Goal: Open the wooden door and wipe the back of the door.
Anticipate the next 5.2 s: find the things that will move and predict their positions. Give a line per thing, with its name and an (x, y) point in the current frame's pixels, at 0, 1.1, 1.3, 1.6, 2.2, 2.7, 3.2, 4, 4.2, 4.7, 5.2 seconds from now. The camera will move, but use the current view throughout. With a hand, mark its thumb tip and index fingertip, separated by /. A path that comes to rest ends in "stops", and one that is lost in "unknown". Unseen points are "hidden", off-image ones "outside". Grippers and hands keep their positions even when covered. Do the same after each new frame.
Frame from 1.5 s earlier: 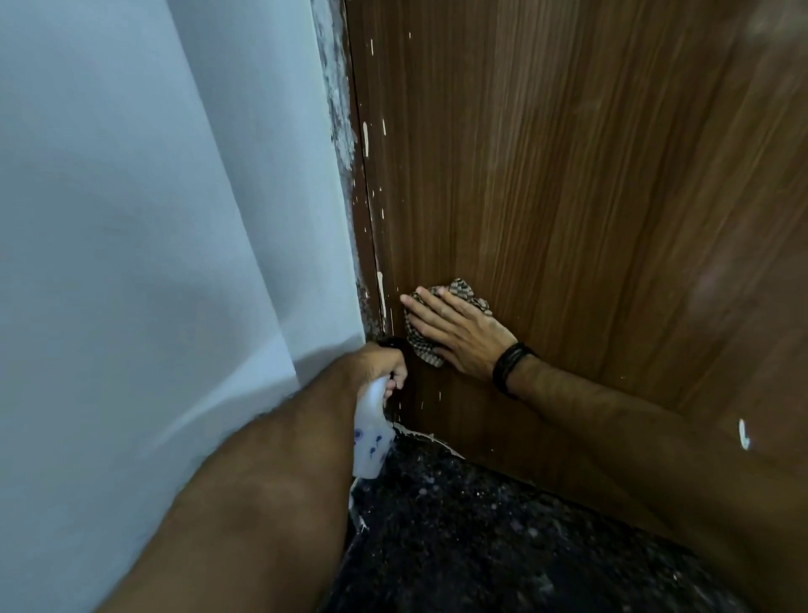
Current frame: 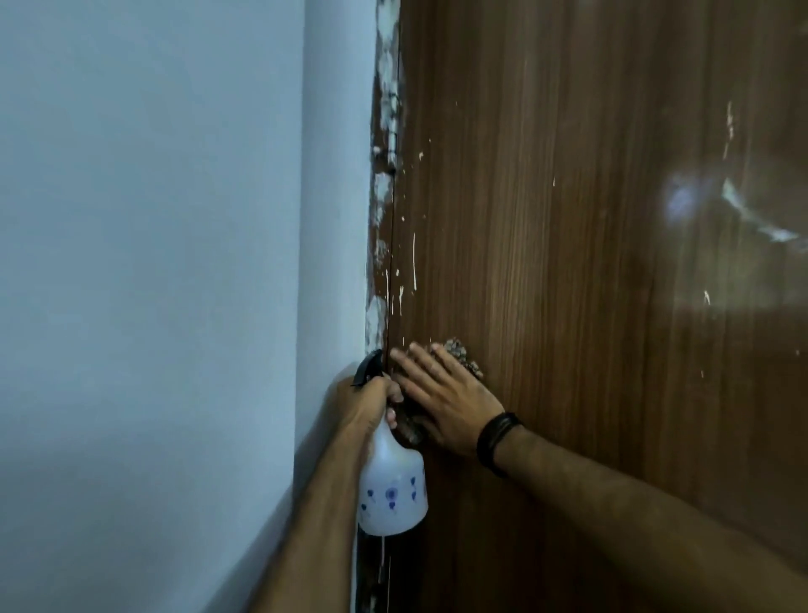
white spray bottle with black nozzle: (390, 470) (578, 409) (629, 397) (668, 358) (704, 330) (787, 330) outside outside outside outside outside
checkered cloth: (439, 386) (618, 188) (691, 251) (769, 151) (752, 126) outside outside outside outside outside outside
left hand: (398, 400)/(398, 390) (591, 315)/(593, 305) (634, 295)/(636, 288) (704, 259)/(696, 253) (754, 221)/(739, 207) outside outside outside outside outside outside
right hand: (414, 412)/(398, 365) (593, 206)/(600, 151) (660, 278)/(663, 216) (732, 172)/(744, 109) (722, 139)/(737, 75) outside outside outside outside outside outside

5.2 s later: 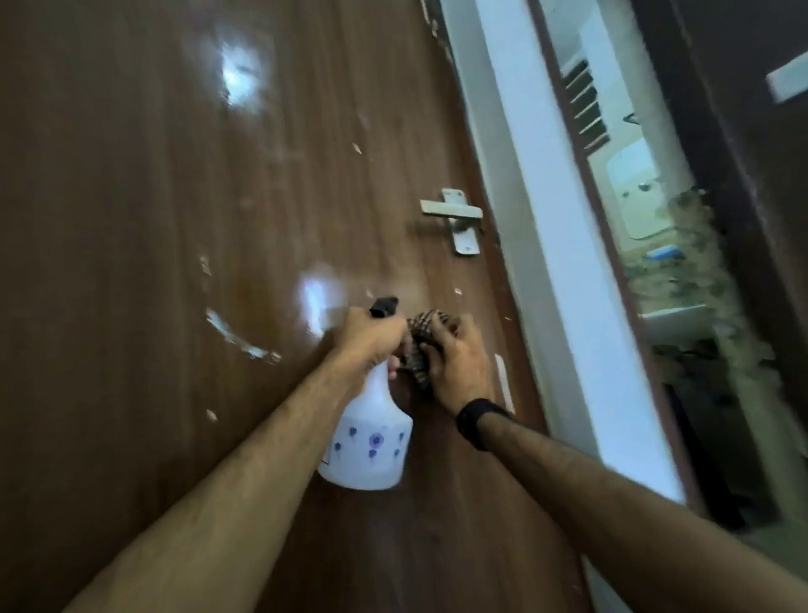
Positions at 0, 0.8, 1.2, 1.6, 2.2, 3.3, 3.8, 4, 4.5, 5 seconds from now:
white spray bottle with black nozzle: (370, 417) (248, 153) (265, 69) outside outside outside outside outside outside outside
checkered cloth: (429, 344) (341, 119) (365, 90) (390, 40) outside outside outside outside outside outside
left hand: (404, 352)/(406, 346) (298, 122)/(299, 113) (324, 73)/(322, 62) (359, 4)/outside outside outside outside outside outside outside
right hand: (428, 347)/(430, 321) (328, 105)/(349, 88) (361, 80)/(382, 71) (385, 41)/(399, 22) (377, 4)/outside outside outside outside outside outside

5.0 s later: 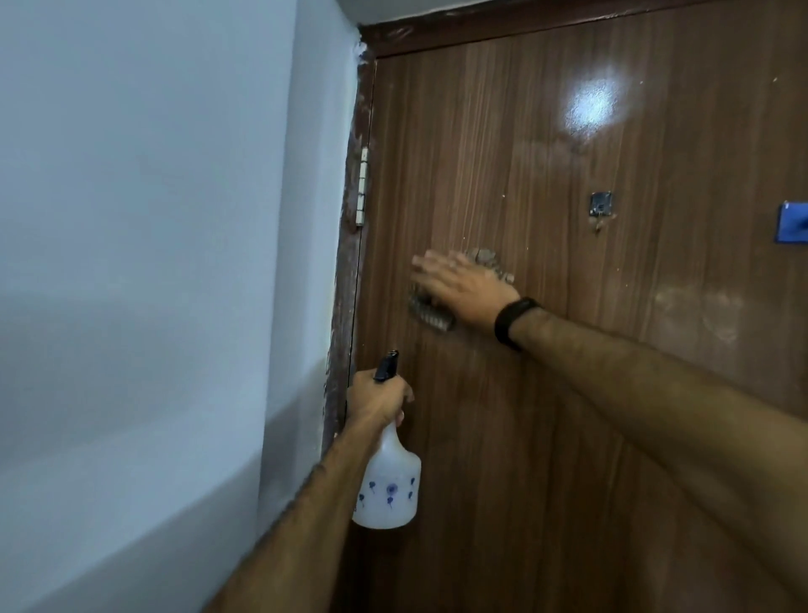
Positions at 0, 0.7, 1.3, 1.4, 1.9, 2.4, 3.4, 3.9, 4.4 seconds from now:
white spray bottle with black nozzle: (388, 465) (342, 581) outside outside outside outside outside outside outside
checkered cloth: (457, 288) (418, 347) (421, 457) (430, 466) outside outside outside outside outside
left hand: (405, 396)/(405, 391) (360, 508)/(356, 492) (345, 605)/(350, 589) outside/(360, 612) outside outside outside outside outside
right hand: (447, 289)/(414, 264) (410, 352)/(386, 330) (415, 471)/(392, 451) (423, 477)/(399, 454) outside outside outside outside outside

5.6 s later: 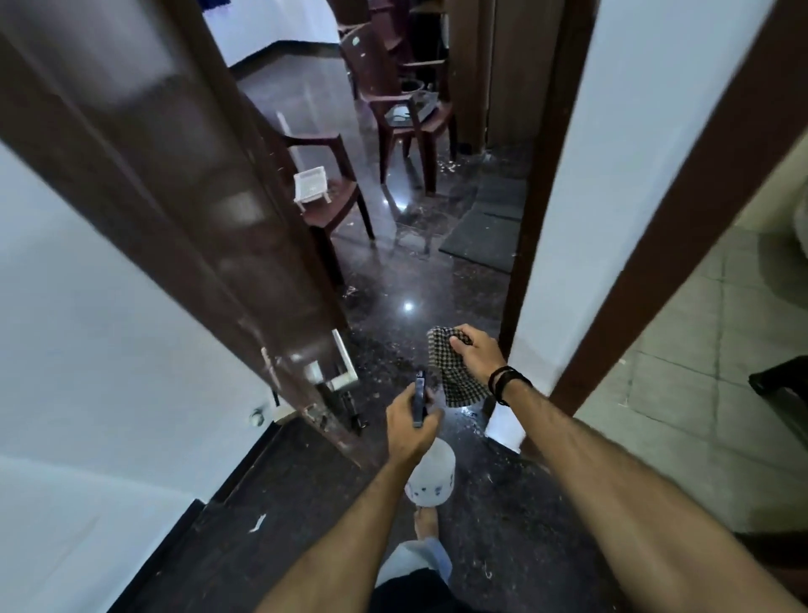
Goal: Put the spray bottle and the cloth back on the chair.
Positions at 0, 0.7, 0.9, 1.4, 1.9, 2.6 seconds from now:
white spray bottle with black nozzle: (429, 463) (354, 325) (343, 292) (326, 229) (340, 185) (311, 153)
checkered cloth: (454, 367) (370, 285) (361, 266) (344, 201) (351, 149) (313, 140)
left hand: (437, 410)/(432, 409) (352, 290)/(345, 288) (336, 263)/(329, 264) (327, 205)/(316, 204) (334, 165)/(319, 178) (302, 142)/(287, 155)
right hand: (452, 339)/(450, 339) (359, 268)/(362, 271) (350, 251)/(354, 254) (338, 190)/(341, 193) (347, 142)/(348, 145) (313, 136)/(310, 138)

